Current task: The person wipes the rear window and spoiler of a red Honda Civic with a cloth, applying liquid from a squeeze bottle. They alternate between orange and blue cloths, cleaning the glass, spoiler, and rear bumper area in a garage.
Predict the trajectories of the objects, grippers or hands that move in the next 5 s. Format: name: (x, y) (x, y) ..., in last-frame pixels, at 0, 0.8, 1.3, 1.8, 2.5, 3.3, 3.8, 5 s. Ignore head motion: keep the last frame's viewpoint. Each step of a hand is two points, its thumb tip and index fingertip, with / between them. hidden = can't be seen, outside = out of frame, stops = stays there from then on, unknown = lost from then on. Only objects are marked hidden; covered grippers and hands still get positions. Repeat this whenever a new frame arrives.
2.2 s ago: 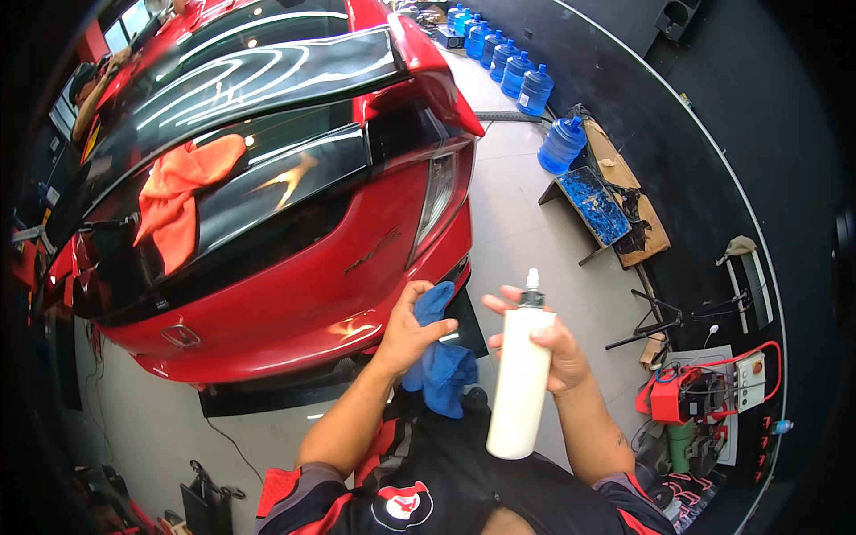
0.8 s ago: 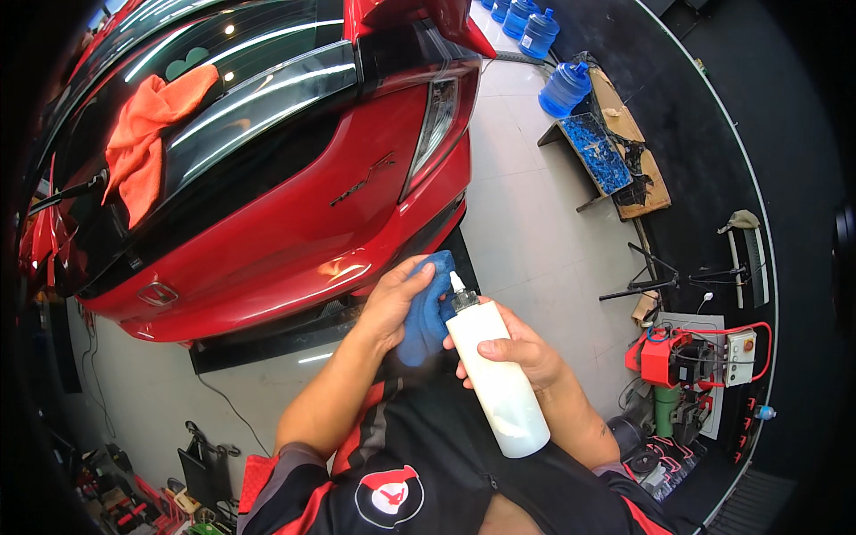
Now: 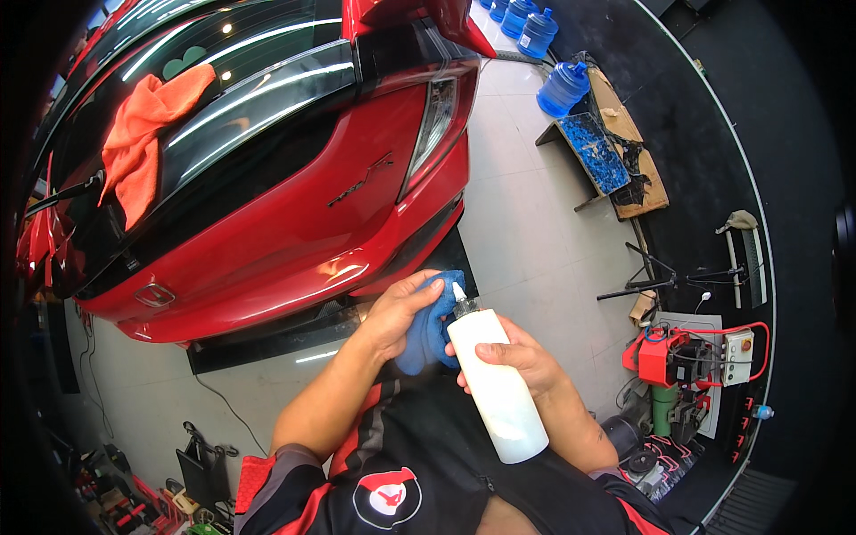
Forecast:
white squeeze bottle: (496, 381) (495, 385) (519, 370) (517, 382) (528, 371) (537, 364) (550, 312) (549, 309)
blue microfiber cloth: (429, 325) (431, 332) (401, 280) (400, 70) (381, 86) (394, 94) (370, 97) (410, 45)
left hand: (442, 280)/(453, 280) (443, 287)/(453, 285) (367, 217)/(393, 207) outside outside outside outside outside
right hand: (481, 347)/(461, 325) (480, 349)/(464, 330) (524, 335)/(497, 298) (521, 351)/(496, 318) (534, 341)/(502, 314) (541, 335)/(505, 305) (556, 308)/(573, 235) (550, 302)/(566, 241)

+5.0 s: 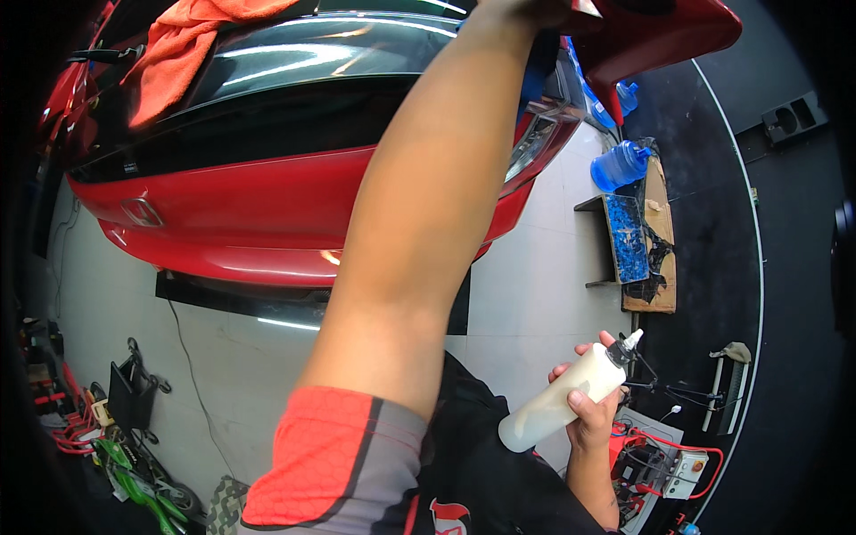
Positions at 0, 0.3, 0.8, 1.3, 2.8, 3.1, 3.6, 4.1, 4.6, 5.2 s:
white squeeze bottle: (564, 396) (561, 402) (556, 412) (544, 372) (415, 392) (414, 387) (419, 389) (415, 394) (408, 394) (410, 400)
blue microfiber cloth: (538, 67) (533, 77) (495, 71) (494, 122) (474, 39) (478, 35) (483, 49) (474, 24) (473, 9) (468, 17)
left hand: outside outside (606, 53)/(579, 19) (548, 32)/(539, 16) outside outside outside outside outside outside

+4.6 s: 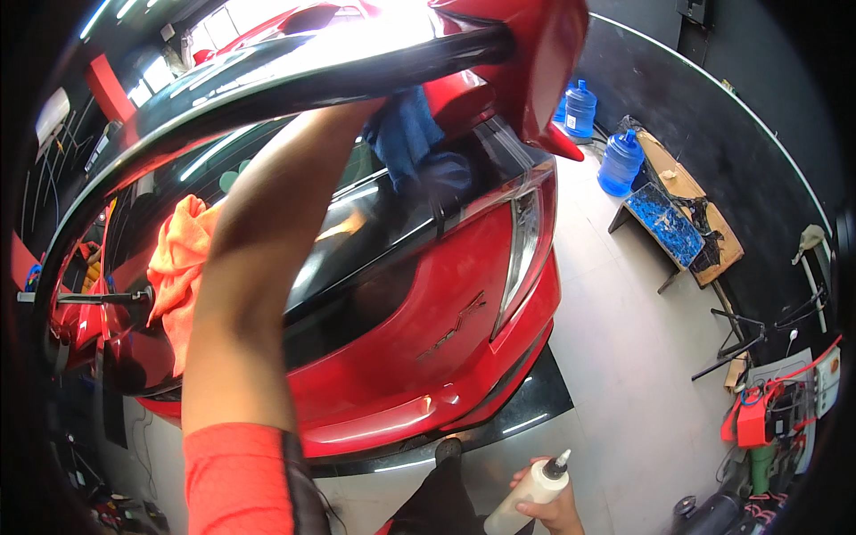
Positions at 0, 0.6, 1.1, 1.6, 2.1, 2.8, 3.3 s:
blue microfiber cloth: (407, 136) (407, 147) (393, 159) (401, 153) (404, 179) (415, 161) (397, 137)
right hand: (515, 508)/(530, 460) (518, 512)/(536, 468) (515, 513)/(533, 466) (512, 517)/(529, 468) (506, 523)/(523, 474) (508, 520)/(524, 471) (513, 525)/(530, 477)

